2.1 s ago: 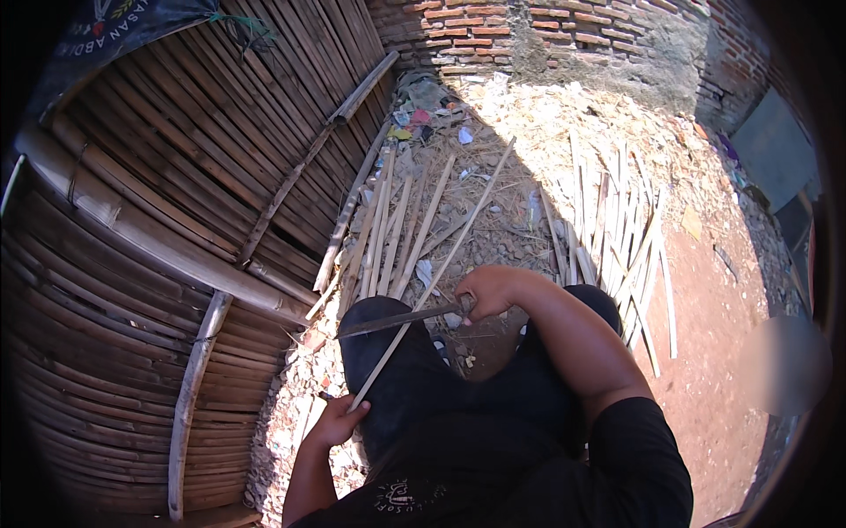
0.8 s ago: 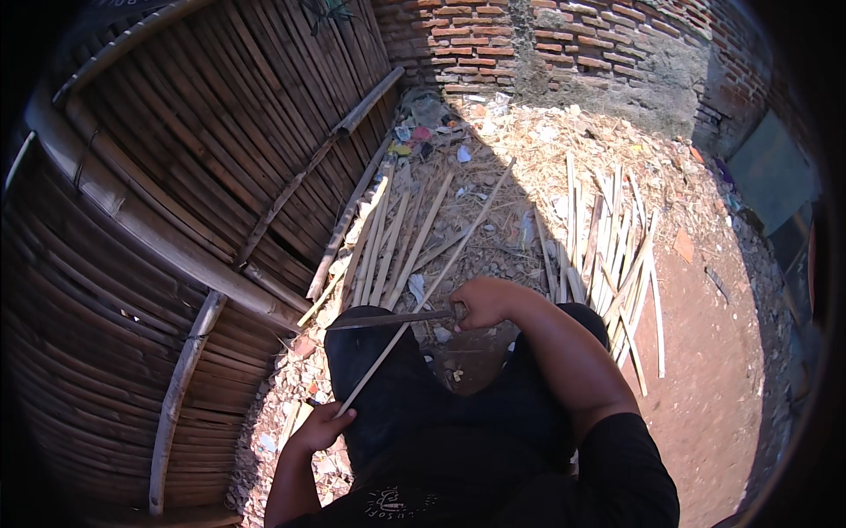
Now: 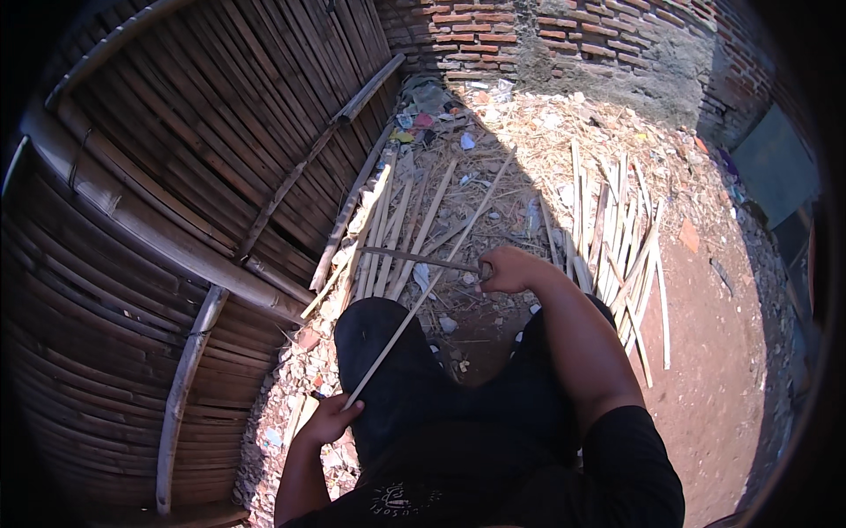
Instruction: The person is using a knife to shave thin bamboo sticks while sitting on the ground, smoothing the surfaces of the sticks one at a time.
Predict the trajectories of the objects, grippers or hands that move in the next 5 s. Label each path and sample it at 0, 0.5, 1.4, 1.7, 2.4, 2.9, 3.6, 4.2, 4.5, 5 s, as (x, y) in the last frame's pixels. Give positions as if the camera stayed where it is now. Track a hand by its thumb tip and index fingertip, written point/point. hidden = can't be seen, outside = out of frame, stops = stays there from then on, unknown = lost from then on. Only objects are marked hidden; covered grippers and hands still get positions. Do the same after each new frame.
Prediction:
long-bladed knife: (430, 260) (407, 320) (453, 228) (418, 277) (416, 284) (446, 232) (445, 230) (466, 215) (404, 319) (441, 241)
right hand: (480, 292)/(483, 269) (465, 323)/(464, 299) (487, 274)/(495, 253) (471, 306)/(471, 282) (473, 308)/(472, 284) (487, 276)/(495, 256) (488, 275)/(494, 254) (495, 263)/(504, 243) (466, 325)/(459, 301) (485, 280)/(491, 260)

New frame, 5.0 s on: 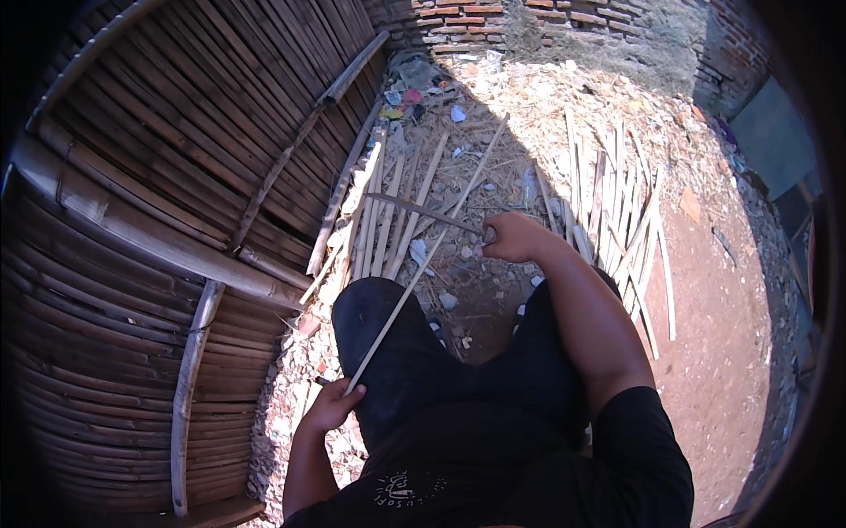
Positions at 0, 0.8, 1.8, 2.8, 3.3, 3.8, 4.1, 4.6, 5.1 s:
long-bladed knife: (436, 215) (418, 254) (420, 259) (437, 217) (451, 199) (404, 294) (461, 191) (426, 237) (405, 296)
right hand: (484, 254)/(490, 232) (475, 279)/(474, 255) (478, 277)/(473, 250) (486, 257)/(488, 231) (489, 247)/(494, 225) (466, 297)/(462, 273) (493, 237)/(502, 216) (480, 269)/(481, 245) (465, 302)/(460, 275)

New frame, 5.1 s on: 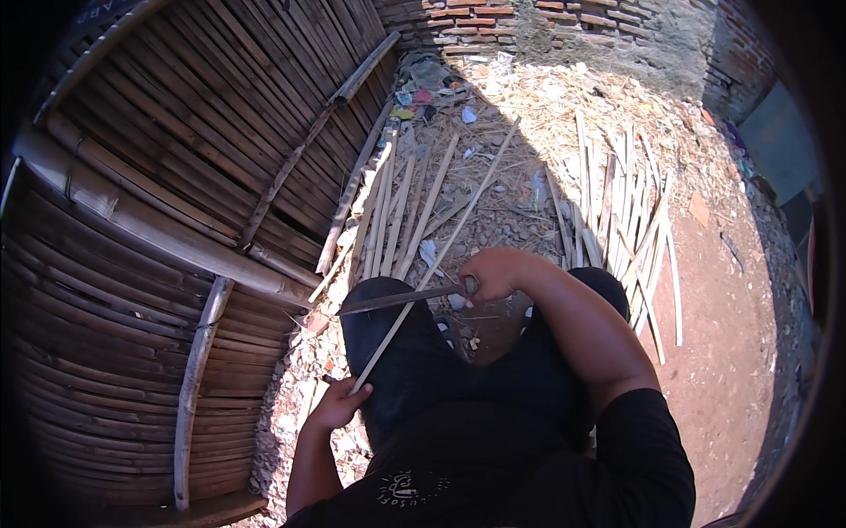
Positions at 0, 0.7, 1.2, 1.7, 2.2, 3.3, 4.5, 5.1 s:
long-bladed knife: (414, 296) (409, 304) (443, 223) (470, 195) (417, 289) (452, 205) (459, 200) (423, 272)
right hand: (474, 303)/(469, 275) (472, 306)/(467, 282) (494, 261)/(496, 237) (501, 245)/(506, 220) (477, 295)/(474, 268) (498, 249)/(502, 227) (498, 247)/(503, 223) (482, 284)/(478, 260)

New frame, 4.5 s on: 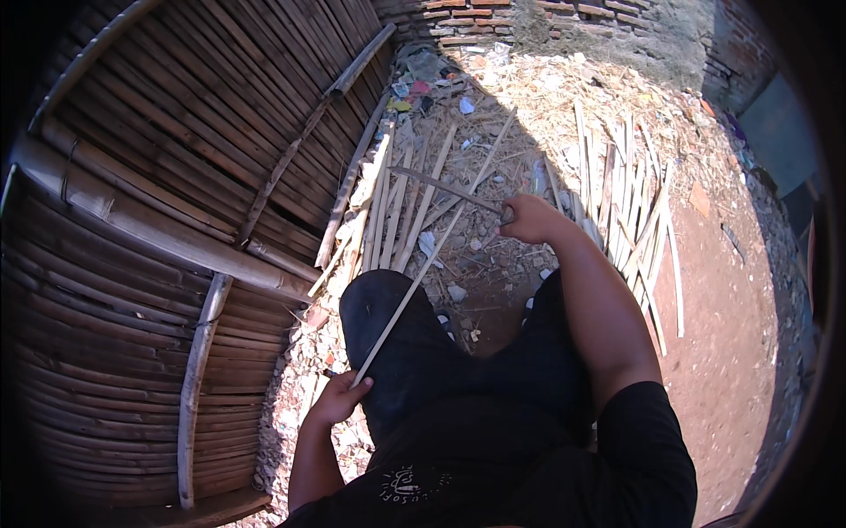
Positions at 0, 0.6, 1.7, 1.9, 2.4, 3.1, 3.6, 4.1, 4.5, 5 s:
long-bladed knife: (456, 191) (421, 264) (437, 220) (412, 288) (443, 212) (439, 218) (464, 184) (413, 283) (466, 189) (454, 192)
right hand: (497, 238)/(501, 214) (481, 275)/(477, 252) (491, 257)/(491, 232) (473, 298)/(466, 273) (492, 251)/(496, 227) (491, 253)/(492, 230) (498, 234)/(505, 210) (476, 287)/(471, 261) (496, 231)/(505, 212) (496, 236)/(501, 214)

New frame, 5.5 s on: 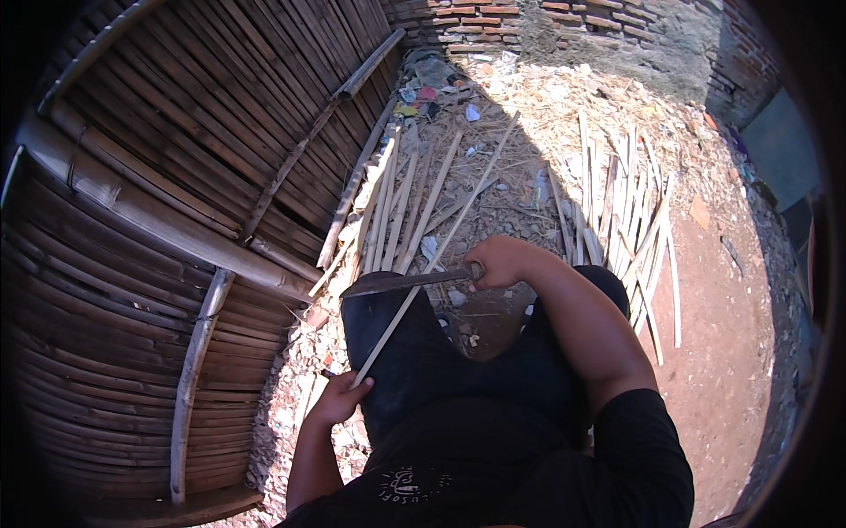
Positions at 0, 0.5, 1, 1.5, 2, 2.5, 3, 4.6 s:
long-bladed knife: (418, 280) (451, 204) (488, 185) (423, 275) (433, 245) (488, 187) (438, 246) (493, 128)
long thin bamboo strip: (440, 249) (440, 251) (441, 252) (442, 248) (440, 254) (443, 250) (440, 249) (489, 150)
left hand: (371, 380)/(370, 391) (373, 379)/(368, 392) (374, 379)/(368, 392) (373, 381)/(368, 393) (373, 379)/(371, 390) (373, 378)/(371, 390) (372, 380)/(369, 391) (431, 193)/(408, 194)
right hand: (478, 287)/(473, 263) (492, 250)/(499, 227) (507, 232)/(517, 211) (484, 285)/(483, 258) (487, 276)/(487, 248) (510, 233)/(518, 213) (494, 272)/(492, 247) (527, 185)/(543, 180)

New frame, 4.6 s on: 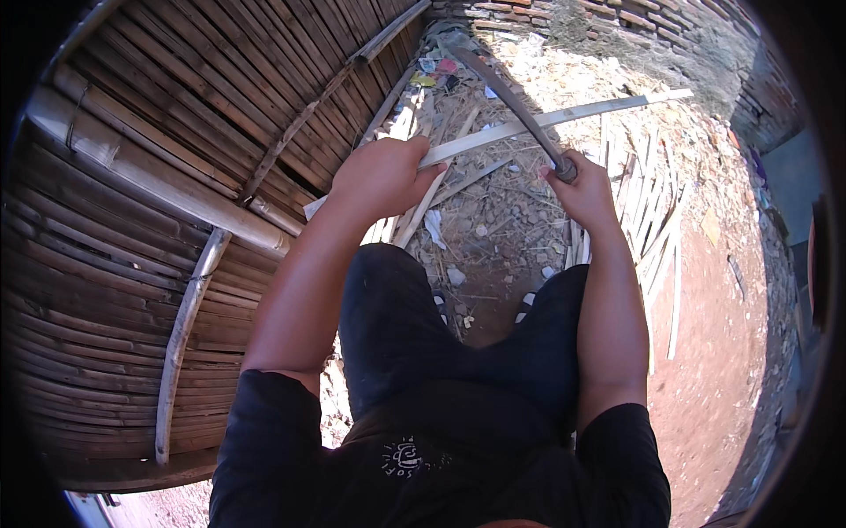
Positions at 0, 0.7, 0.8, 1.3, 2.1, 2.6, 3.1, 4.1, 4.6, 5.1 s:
long-bladed knife: (516, 107) (622, 94) (584, 99) (485, 150) (450, 208) (432, 246) (417, 274) (469, 174) (471, 160) (437, 222)
long thin bamboo strip: (509, 129) (532, 99) (529, 100) (478, 156) (434, 225) (449, 227) (450, 222) (449, 222) (452, 217) (440, 209)
left hand: (442, 167)/(417, 166) (486, 111)/(468, 98) (482, 114)/(459, 103) (380, 260)/(355, 263) (350, 345)/(344, 359) (353, 348)/(355, 358) (350, 345)/(356, 359) (351, 343)/(351, 364) (349, 342)/(349, 359) (341, 347)/(340, 367)
right hand: (544, 172)/(561, 168) (591, 155)/(601, 168) (572, 163)/(585, 172) (531, 211)/(543, 195) (503, 243)/(507, 220) (495, 263)/(498, 239) (481, 280)/(483, 255) (513, 226)/(529, 211) (513, 216)/(529, 200) (496, 252)/(503, 232)

